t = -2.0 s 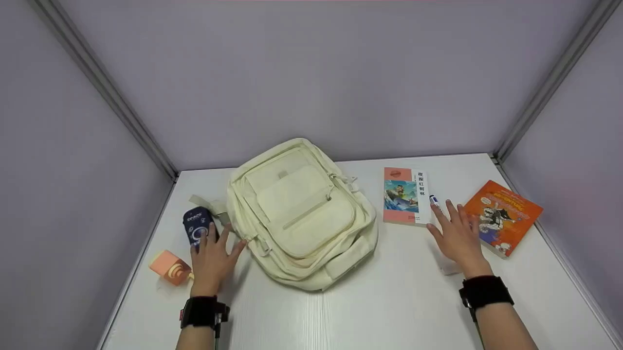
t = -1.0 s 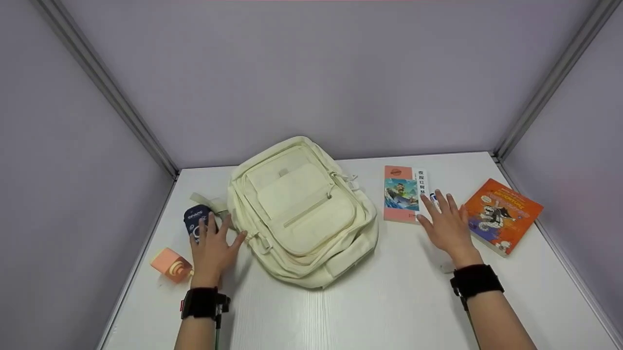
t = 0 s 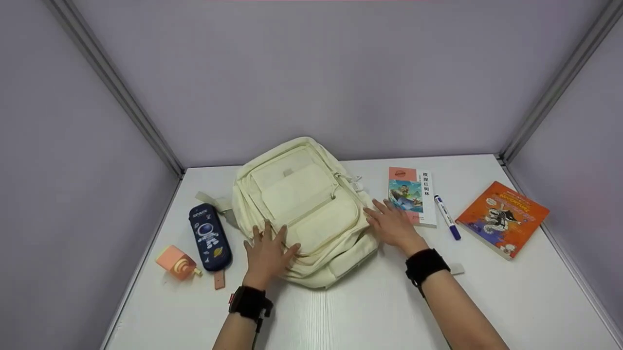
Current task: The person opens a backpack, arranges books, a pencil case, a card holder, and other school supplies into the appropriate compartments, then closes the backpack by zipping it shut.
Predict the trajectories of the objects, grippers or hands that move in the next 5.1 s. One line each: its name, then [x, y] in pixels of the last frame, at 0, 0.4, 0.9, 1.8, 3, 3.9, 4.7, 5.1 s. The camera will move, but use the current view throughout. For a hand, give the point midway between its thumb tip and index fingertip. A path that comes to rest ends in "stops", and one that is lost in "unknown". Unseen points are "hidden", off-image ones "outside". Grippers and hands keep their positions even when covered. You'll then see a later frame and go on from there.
cream backpack: [307, 212] [306, 213] [313, 213] [321, 212] stops
left hand: [289, 234] [291, 235] [292, 230] [316, 232] [323, 248] stops
right hand: [365, 214] [367, 226] [365, 246] [362, 262] [377, 230] [379, 208] [382, 212] [382, 217]

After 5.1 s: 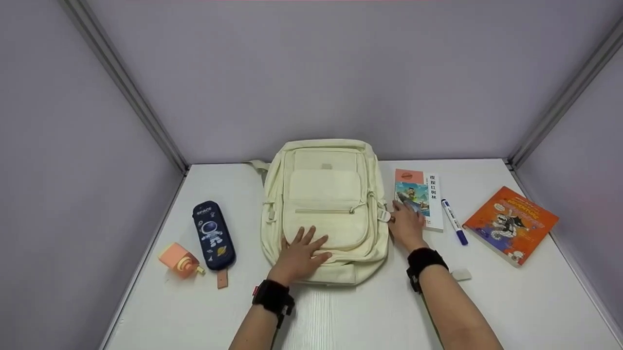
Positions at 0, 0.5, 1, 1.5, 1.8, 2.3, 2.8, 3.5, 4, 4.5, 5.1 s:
right hand: [388, 219] [390, 221] [390, 209] [389, 222] [389, 233] [392, 249] [390, 260] [384, 272] [373, 276] [373, 271] [368, 263]

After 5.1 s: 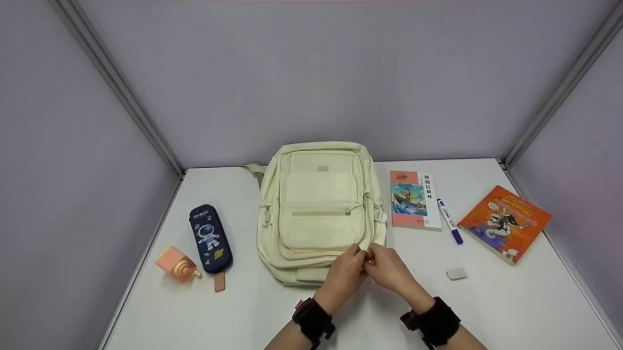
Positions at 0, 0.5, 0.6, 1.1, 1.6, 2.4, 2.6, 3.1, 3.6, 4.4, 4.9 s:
left hand: [364, 265] [362, 262] [362, 261] [351, 267] [326, 266] [316, 268] [317, 271] [319, 269] [312, 272] [299, 266] [269, 267]
right hand: [364, 263] [369, 255] [368, 255] [367, 258] [375, 255] [363, 250] [341, 254] [334, 258] [343, 262] stops

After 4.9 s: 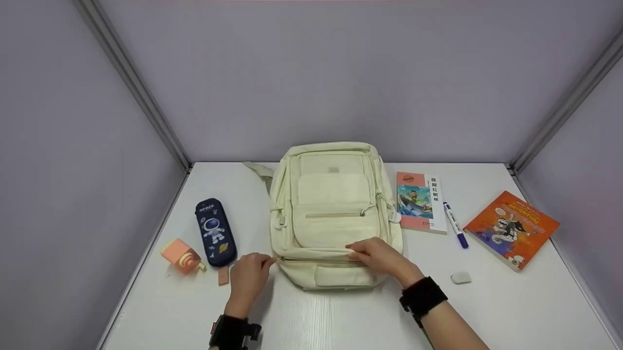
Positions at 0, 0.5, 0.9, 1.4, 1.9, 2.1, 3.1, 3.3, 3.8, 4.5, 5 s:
cream backpack: [335, 216] [335, 215] [335, 215] [335, 215] [335, 216] [335, 216] [337, 217] [337, 218] [340, 221] [340, 227] [339, 229]
left hand: [274, 263] [276, 265] [272, 261] [264, 247] [260, 233] [261, 228] [280, 212] [301, 220] [316, 239] [310, 242] [304, 224]
right hand: [345, 259] [326, 259] [326, 260] [327, 260] [328, 259] [329, 258] [334, 253] [336, 249] [343, 240] [353, 241] [375, 229]

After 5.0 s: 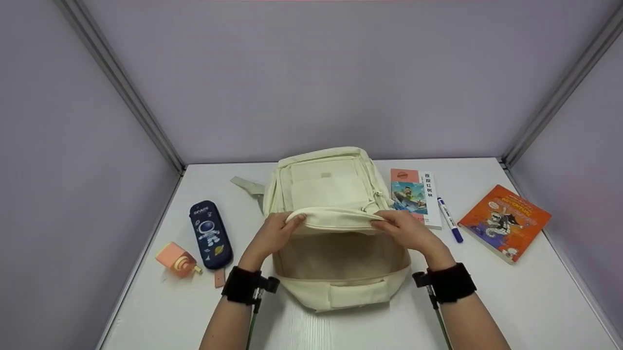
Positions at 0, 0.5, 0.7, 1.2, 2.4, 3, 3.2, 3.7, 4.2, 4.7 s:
cream backpack: [335, 227] [335, 227] [335, 226] [329, 222] [317, 210] stops
pink and white illustrated book: [416, 198] [416, 198] [416, 198] [416, 198] [408, 225] [408, 227] [408, 226] [411, 225] [428, 224] [433, 215]
left hand: [299, 224] [300, 219] [295, 211] [279, 187] [267, 184] stops
right hand: [370, 227] [368, 207] [371, 200] [396, 201] [399, 252] [429, 255] [429, 256] [436, 238] [450, 216] [467, 210]

